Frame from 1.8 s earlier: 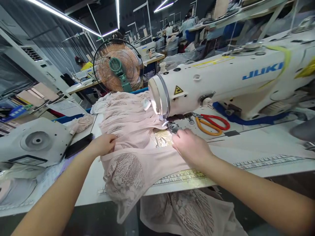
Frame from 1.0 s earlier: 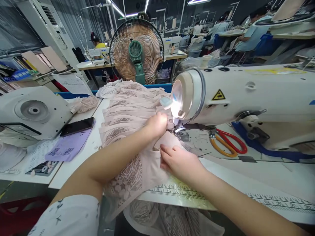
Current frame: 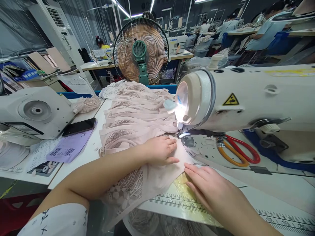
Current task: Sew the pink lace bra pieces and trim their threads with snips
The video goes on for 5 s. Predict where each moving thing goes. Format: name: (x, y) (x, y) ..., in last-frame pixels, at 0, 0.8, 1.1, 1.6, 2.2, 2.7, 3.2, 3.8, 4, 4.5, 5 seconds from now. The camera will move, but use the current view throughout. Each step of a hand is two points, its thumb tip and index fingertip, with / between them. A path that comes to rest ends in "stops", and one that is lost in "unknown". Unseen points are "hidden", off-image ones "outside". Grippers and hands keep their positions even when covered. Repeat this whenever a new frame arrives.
pink lace bra piece: (145, 180) (146, 177) (146, 175) (148, 172) (149, 172) (149, 174) (146, 174) (145, 172) (145, 171) (146, 170) (147, 167)
wooden-handled awl: (240, 187) (240, 187) (240, 187) (240, 187) (240, 187) (214, 175) (228, 189) (197, 171) (196, 173) (203, 179) (229, 164)
left hand: (178, 162)/(176, 146) (179, 167)/(178, 149) (182, 165)/(179, 146) (181, 161)/(179, 142) (181, 164)/(180, 146) (181, 168)/(180, 149) (180, 165)/(180, 148) (179, 165)/(181, 148) (179, 165)/(182, 148) (178, 165)/(181, 148) (176, 158)/(179, 144)
right hand: (191, 180)/(184, 173) (191, 183)/(183, 177) (191, 179)/(183, 174) (192, 176)/(184, 172) (194, 179)/(185, 176) (216, 191)/(206, 187) (208, 181)/(204, 177) (189, 164)/(186, 157) (191, 164)/(185, 158) (195, 171)/(189, 162) (219, 161)/(215, 153)

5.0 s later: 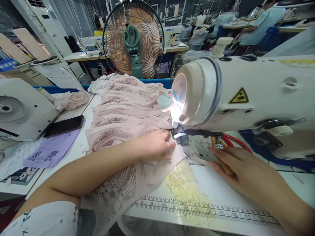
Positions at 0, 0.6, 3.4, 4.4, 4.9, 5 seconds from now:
pink lace bra piece: (138, 174) (129, 161) (124, 117) stops
pink lace bra piece: hidden outside outside (121, 150) stops
wooden-handled awl: (224, 165) (219, 157) stops
left hand: (171, 159)/(173, 143) (165, 166)/(173, 163) outside (99, 137)/(96, 136) (170, 159)/(171, 153) (170, 164)/(170, 152)
right hand: (214, 162)/(210, 153) (196, 160)/(183, 155) outside/(216, 226) (164, 157)/(160, 154) (163, 168)/(156, 160) (170, 175)/(161, 167)

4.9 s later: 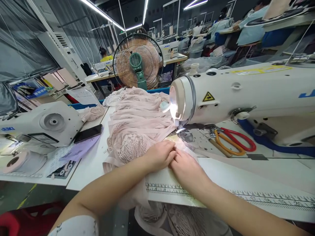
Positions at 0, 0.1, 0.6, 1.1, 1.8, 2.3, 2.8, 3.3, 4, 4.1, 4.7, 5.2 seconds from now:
pink lace bra piece: (135, 151) (135, 149) (135, 144) (134, 139) (135, 142) (132, 140) (131, 138) (131, 138) (129, 139) (127, 147) (141, 175) (146, 166)
left hand: (177, 152)/(178, 148) (178, 157)/(177, 148) (180, 154)/(177, 142) (177, 152)/(176, 140) (173, 157)/(182, 155) (168, 150)/(179, 150) (166, 146)/(178, 148) (168, 145)/(176, 146) (162, 143)/(163, 140) (145, 148)/(151, 140) (128, 146)/(132, 147) (147, 137)/(151, 138)
right hand: (172, 161)/(166, 156) (179, 167)/(171, 161) (192, 178)/(185, 170) (186, 174)/(181, 165) (184, 174)/(176, 165) (195, 171)/(188, 165) (195, 172)/(188, 166) (195, 172)/(188, 166) (127, 213)/(132, 184) (136, 195)/(134, 186) (203, 204)/(216, 222) (176, 160)/(173, 157)

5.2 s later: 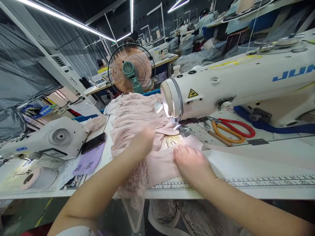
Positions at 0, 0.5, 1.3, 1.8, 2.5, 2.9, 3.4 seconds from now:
pink lace bra piece: (150, 167) (152, 165) (151, 172) (156, 173) (156, 169) (156, 167) (143, 153)
left hand: (148, 139)/(152, 139) (169, 123)/(164, 126) (179, 154)/(176, 145) (183, 151)/(180, 140) (182, 150)/(179, 139) (182, 149)/(178, 137) (182, 163)/(182, 153)
right hand: (178, 158)/(175, 155) (167, 170)/(156, 157) (193, 179)/(186, 167) (194, 177)/(187, 162) (194, 174)/(188, 160) (194, 173)/(187, 159) (190, 163)/(182, 152)

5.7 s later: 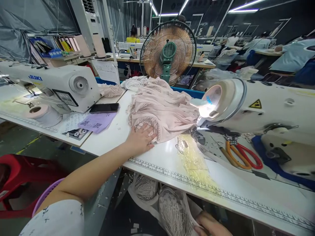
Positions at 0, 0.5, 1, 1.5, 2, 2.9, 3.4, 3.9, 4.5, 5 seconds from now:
pink lace bra piece: (150, 128) (162, 107) stops
pink lace bra piece: hidden (219, 214) (173, 152) (154, 133) (147, 135) (145, 133) (144, 132) (144, 131) (142, 131) (142, 128)
left hand: (153, 144)/(156, 135) outside (159, 141)/(160, 139) (134, 119)/(132, 121) (190, 143)/(193, 144) (198, 160)/(187, 148) (200, 149)/(189, 141) (200, 146)/(190, 138) (186, 145)/(181, 147) (188, 148)/(190, 148)

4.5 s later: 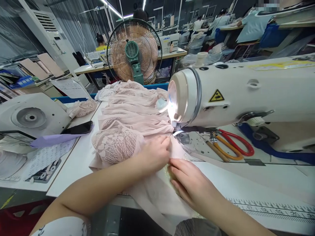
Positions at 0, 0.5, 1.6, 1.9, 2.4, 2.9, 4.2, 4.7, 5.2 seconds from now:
pink lace bra piece: (123, 147) (122, 144) (122, 138) (122, 139) (124, 140) (122, 146) (147, 207) (120, 169) (130, 170)
left hand: (168, 154)/(165, 156) (172, 157)/(175, 155) (171, 147)/(167, 149) (168, 142)/(167, 143) (163, 141)/(166, 139) (157, 142)/(165, 139) (126, 168)/(135, 166) (109, 129)/(108, 134) (153, 142)/(158, 140)
right hand: (176, 177)/(168, 174) (175, 176)/(168, 171) (178, 174)/(172, 171) (178, 174)/(172, 172) (177, 182)/(169, 178) (163, 210)/(151, 204) (230, 182)/(219, 178) (172, 160)/(173, 161) unknown

